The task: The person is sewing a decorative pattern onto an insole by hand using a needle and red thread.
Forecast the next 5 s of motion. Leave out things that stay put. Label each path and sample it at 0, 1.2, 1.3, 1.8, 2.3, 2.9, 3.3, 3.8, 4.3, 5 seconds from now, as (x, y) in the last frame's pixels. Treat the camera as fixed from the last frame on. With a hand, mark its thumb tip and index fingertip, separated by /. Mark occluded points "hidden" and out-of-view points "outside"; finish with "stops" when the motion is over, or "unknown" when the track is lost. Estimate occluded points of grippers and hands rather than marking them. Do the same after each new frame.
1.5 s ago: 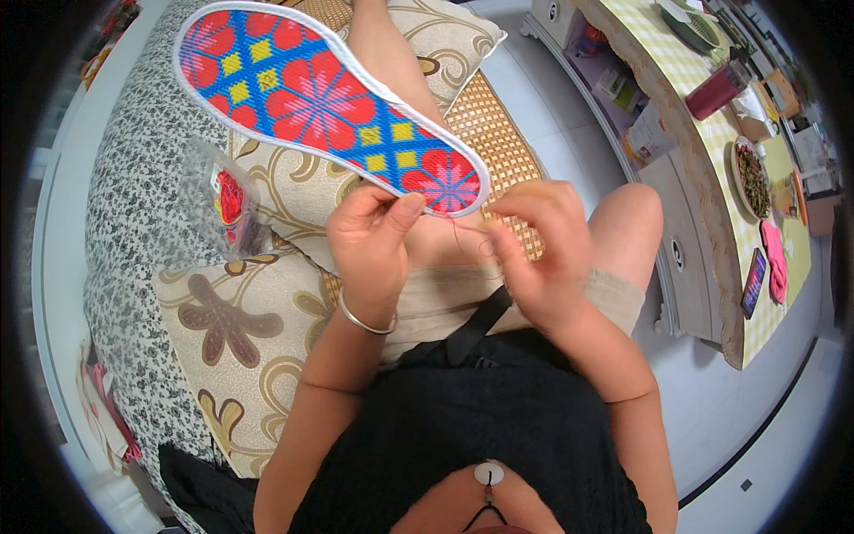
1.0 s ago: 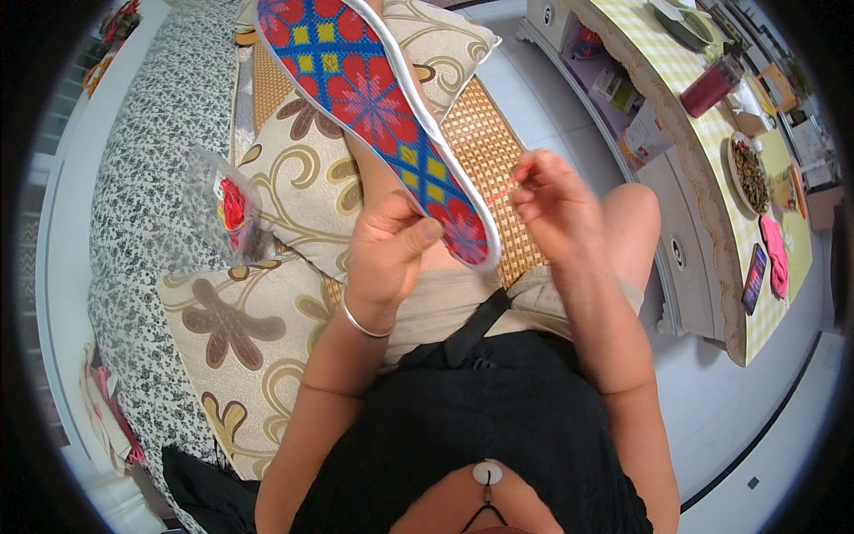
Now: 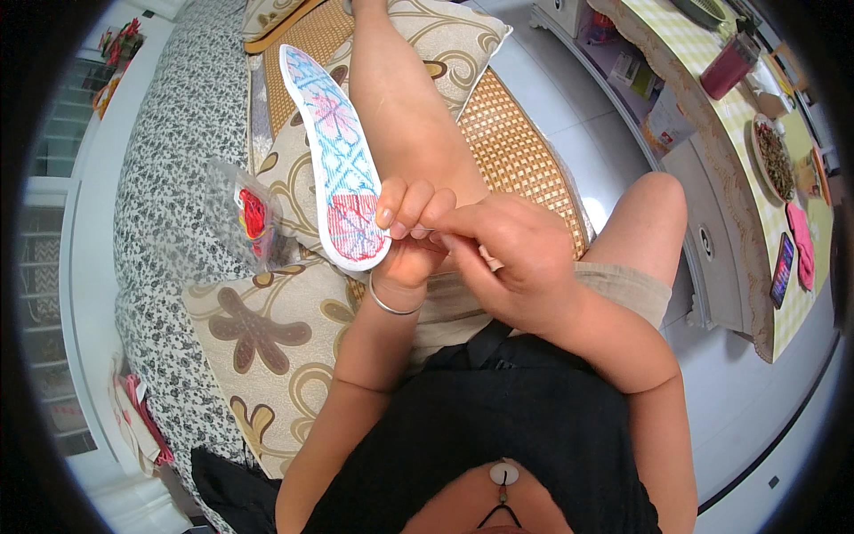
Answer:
embroidered floral insole: (339, 150) (355, 151) (372, 150) (406, 118) (356, 99) (294, 115) (364, 109) (399, 123) (392, 127) (370, 133)
needle with red thread: (430, 235) (408, 236) (421, 231) (476, 256) (484, 227) (602, 237) (472, 232) (515, 188) (477, 239) (476, 239)
left hand: (384, 205)/(378, 226) (402, 215)/(396, 226) (412, 201)/(411, 216) (457, 203)/(462, 204) (424, 182)/(424, 189) (367, 168)/(367, 177) (436, 196)/(435, 199) (453, 215)/(454, 211) (452, 219)/(453, 215) (457, 224)/(456, 222)
right hand: (453, 234)/(446, 224) (439, 236)/(431, 227) (446, 231)/(441, 217) (488, 210)/(482, 197) (561, 252)/(559, 240) (783, 233)/(784, 227) (479, 248)/(481, 231) (524, 210)/(531, 188) (495, 250)/(493, 234) (500, 250)/(493, 240)

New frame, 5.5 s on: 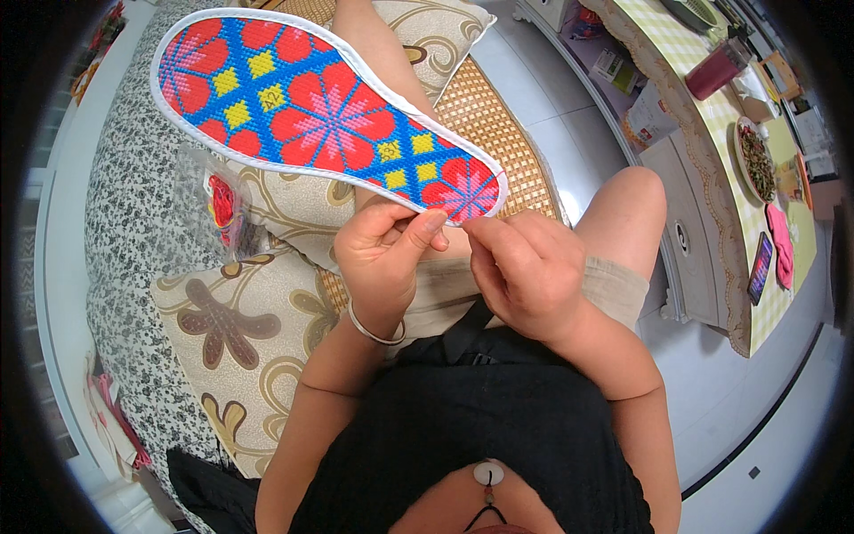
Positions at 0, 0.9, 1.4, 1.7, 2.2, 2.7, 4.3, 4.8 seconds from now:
embroidered floral insole: (328, 120) (305, 192) (313, 205) (306, 221) (323, 238) (234, 120) (299, 153) (339, 137)
needle with red thread: (456, 224) (455, 217) (463, 229) (439, 205) (453, 228) (537, 170) (369, 242) (394, 232)
left hand: (433, 214)/(430, 210) (443, 217)/(439, 202) (453, 225)/(440, 205) (422, 219)/(415, 209) (445, 254)/(443, 244) (283, 155)/(284, 146) (344, 200)/(367, 219) (368, 199)/(384, 210)
right hand: (480, 247)/(481, 222) (466, 247)/(475, 241) (476, 240)/(481, 245) (519, 198)/(524, 192) (464, 223)/(463, 216) (747, 219)/(748, 231) (404, 245)/(396, 235) (421, 230)/(417, 218)

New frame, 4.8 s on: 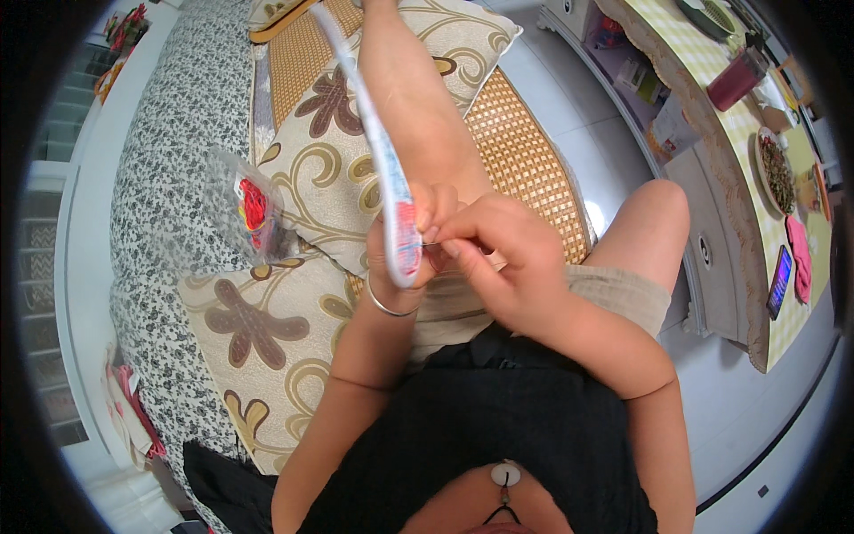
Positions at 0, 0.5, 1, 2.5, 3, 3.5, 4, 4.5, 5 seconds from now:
embroidered floral insole: (378, 150) (434, 115) (391, 113) (334, 134) (325, 155) (324, 154) (319, 170) (345, 165) (277, 131)
needle with red thread: (430, 243) (489, 261) (484, 235) (475, 213) (477, 214) (474, 212) (480, 215) (485, 253) (552, 181)
left hand: (406, 210)/(420, 221) (469, 211)/(471, 207) (462, 213)/(460, 208) (444, 199)/(438, 190) (454, 205)/(447, 198) (445, 204)/(441, 193) (458, 209)/(451, 193) (458, 217)/(460, 199) (315, 187)/(315, 183)
right hand: (456, 242)/(452, 230) (495, 229)/(486, 204) (516, 233)/(515, 209) (499, 223)/(501, 213) (505, 225)/(498, 216) (496, 223)/(498, 216) (505, 232)/(506, 228) (504, 214)/(495, 217) (727, 187)/(726, 178)

